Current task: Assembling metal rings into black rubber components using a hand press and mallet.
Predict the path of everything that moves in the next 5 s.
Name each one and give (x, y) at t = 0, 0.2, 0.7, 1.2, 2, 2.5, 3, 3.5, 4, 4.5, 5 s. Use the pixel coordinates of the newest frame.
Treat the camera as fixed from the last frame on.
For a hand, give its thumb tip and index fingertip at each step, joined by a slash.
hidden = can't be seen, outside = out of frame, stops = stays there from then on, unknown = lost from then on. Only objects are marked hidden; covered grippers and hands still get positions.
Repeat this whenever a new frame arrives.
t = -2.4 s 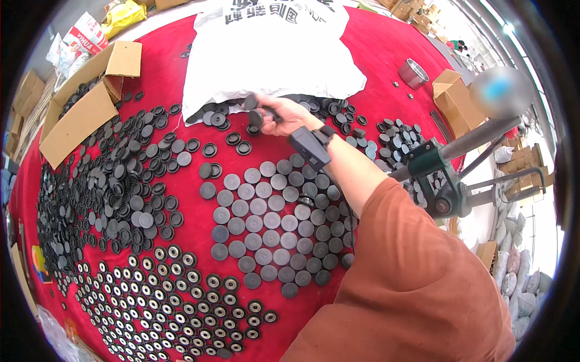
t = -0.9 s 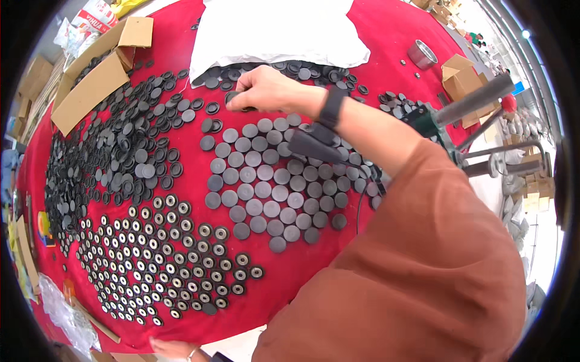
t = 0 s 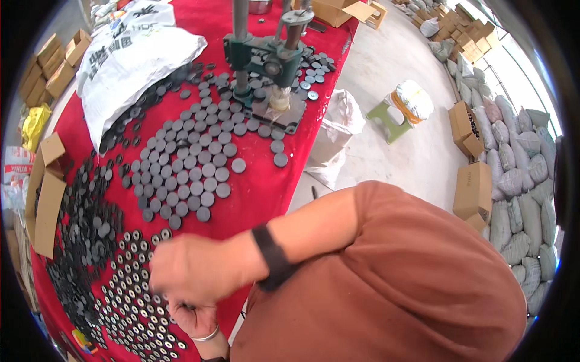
handful of black rubber caps: (188, 303) (214, 304) (219, 306) (215, 301) (211, 281) (207, 288) (216, 292) (215, 291) (225, 293) stops
round black rubber cap: hidden hidden (210, 237) (209, 236) (217, 214) stops
round black rubber cap: hidden hidden hidden hidden hidden (206, 243) (193, 233) (189, 220) stops
round black rubber cap: hidden hidden hidden hidden hidden hidden hidden hidden (209, 256) (203, 247) (196, 234)
left hand: (172, 277)/(176, 266) (198, 291)/(208, 289) (206, 292)/(216, 292) (201, 287)/(209, 286) (196, 275)/(204, 260) (194, 285)/(198, 275) (203, 289)/(208, 282) (203, 285)/(207, 278) (213, 282)/(218, 275) (213, 283)/(217, 278) (207, 280)/(214, 264)
right hand: (184, 288)/(180, 279) (233, 225)/(228, 218) (222, 243)/(213, 236) (228, 248)/(215, 235) (215, 270)/(216, 263) (209, 243)/(208, 235) (210, 242)/(194, 230) (211, 269)/(197, 258) (221, 258)/(209, 254) (221, 254)/(205, 248) (220, 279)/(215, 271)

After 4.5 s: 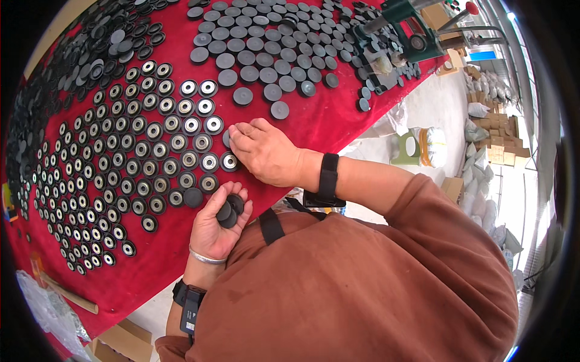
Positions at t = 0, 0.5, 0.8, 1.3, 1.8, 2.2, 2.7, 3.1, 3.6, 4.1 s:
handful of black rubber caps: (229, 210) (226, 207) (228, 219) (225, 225) (218, 216) (233, 222) (209, 244) (204, 240) (197, 235) (191, 230)
round black rubber cap: (230, 138) (241, 117) stops
round black rubber cap: hidden (236, 188) (245, 163) (226, 160) (246, 136) stops
round black rubber cap: hidden hidden hidden hidden hidden hidden (204, 184) (219, 177) (229, 166) (240, 155)
black rubber wheel with metal ring: (192, 196) (192, 196) (192, 196) (192, 196) (192, 196) (192, 196) (192, 196) (192, 196) (188, 187) (217, 193)
left hand: (220, 189)/(228, 185) (214, 182)/(230, 166) (223, 194)/(236, 179) (217, 200)/(230, 187) (199, 193)/(220, 184) (203, 193)/(236, 183) (191, 211)/(212, 210) (195, 211)/(181, 198) (178, 192)/(185, 189) (179, 197)/(194, 194)
right hand: (248, 158)/(233, 141) (242, 187)/(243, 173) (249, 176)/(244, 165) (246, 188)/(234, 169) (255, 160)/(254, 154) (241, 220)/(228, 213) (229, 201)/(210, 185) (238, 193)/(227, 181) (224, 176)/(217, 163) (220, 193)/(217, 184)

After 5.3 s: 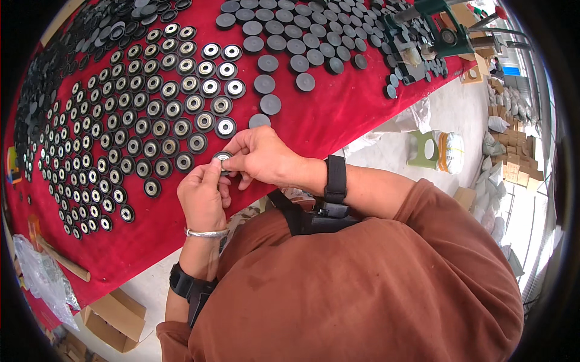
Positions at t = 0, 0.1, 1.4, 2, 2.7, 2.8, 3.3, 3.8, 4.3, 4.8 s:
orange-headed mallet with wooden handle: (53, 253) (53, 253) (53, 253) (53, 253) (53, 253) (53, 253) (51, 257) (24, 246) (305, 70) (242, 152)
black rubber wheel with metal ring: (223, 162) (221, 161) (217, 151) (220, 157) (224, 157) (230, 158) (249, 125) (254, 125) (260, 124) (260, 124)
left hand: (213, 157)/(221, 169) (213, 155)/(221, 168) (206, 158)/(212, 144) (216, 159)/(219, 154) (221, 165)/(213, 158) (185, 182)/(181, 178) (70, 256)/(75, 268) (84, 281)/(78, 275) (235, 237)/(228, 229) (204, 231)/(202, 230)
right hand: (221, 162)/(224, 162) (222, 159)/(225, 161) (230, 151)/(215, 144) (228, 157)/(228, 155) (230, 149)/(231, 153) (230, 151)/(234, 154) (259, 115)/(264, 118) (191, 126)/(191, 104) (297, 97)/(286, 55) (261, 169)/(249, 128)

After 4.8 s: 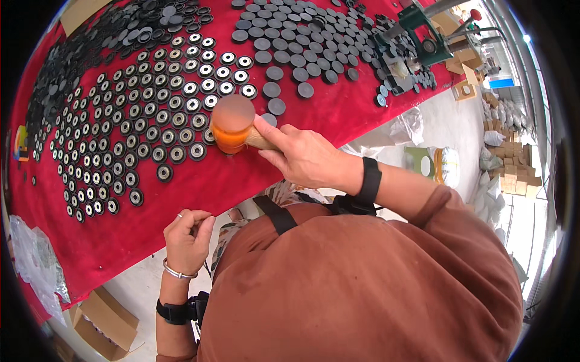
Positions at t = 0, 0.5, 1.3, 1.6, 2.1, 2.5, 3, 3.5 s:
orange-headed mallet with wooden handle: (252, 136) (211, 63) (54, 229) (55, 237) stops
handful of black rubber caps: hidden hidden (83, 238) (184, 191) (255, 135) (225, 149) hidden hidden
left hand: (210, 218)/(207, 217) (279, 195)/(258, 163) (66, 216)/(77, 210) (170, 170)/(191, 164) (192, 181)/(207, 177) (192, 183)/(206, 182) (209, 159)/(209, 156) (215, 154)/(214, 152)
right hand: (266, 158)/(257, 121) (189, 61)/(190, 70) (220, 155)/(220, 143) (197, 204)/(183, 183) (252, 142)/(252, 132) (240, 168)/(229, 150) (233, 177)/(229, 165) (238, 167)/(220, 148)

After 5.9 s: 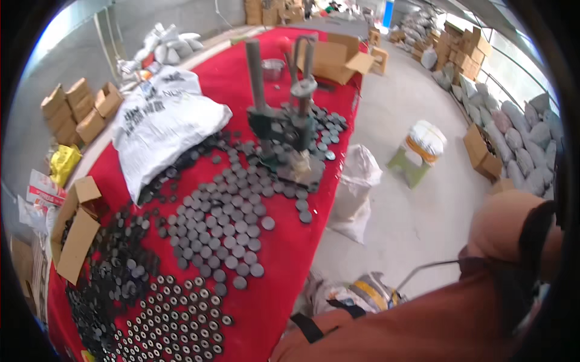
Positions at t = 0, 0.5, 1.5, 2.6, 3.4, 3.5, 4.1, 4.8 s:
black capped rubber wheel: hidden hidden (214, 204) (260, 210) (293, 213) (279, 213) (271, 204) hidden
right hand: (504, 139)/(482, 77) (307, 221)/(306, 189) (301, 211)/(294, 201) (259, 204)/(261, 211) (291, 211)/(293, 213) (281, 213)/(284, 210) (292, 214)/(293, 211) (294, 213)/(293, 209)

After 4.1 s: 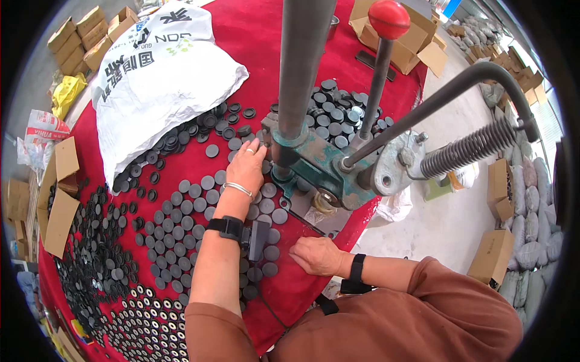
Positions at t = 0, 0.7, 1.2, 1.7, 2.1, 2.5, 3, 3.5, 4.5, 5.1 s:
black capped rubber wheel: hidden (223, 185) (210, 151) (213, 156) (213, 156) (218, 151) (215, 160) hidden hidden hidden
black capped rubber wheel: hidden hidden hidden hidden hidden hidden hidden hidden (256, 160) (246, 145)
left hand: (256, 162)/(260, 147) (218, 194)/(211, 179) (218, 151)/(214, 155) (267, 151)/(246, 132) (291, 131)/(274, 105) (222, 155)/(213, 145) (215, 152)/(216, 148) (265, 142)/(264, 129) (258, 167)/(257, 152) (246, 152)/(246, 138)

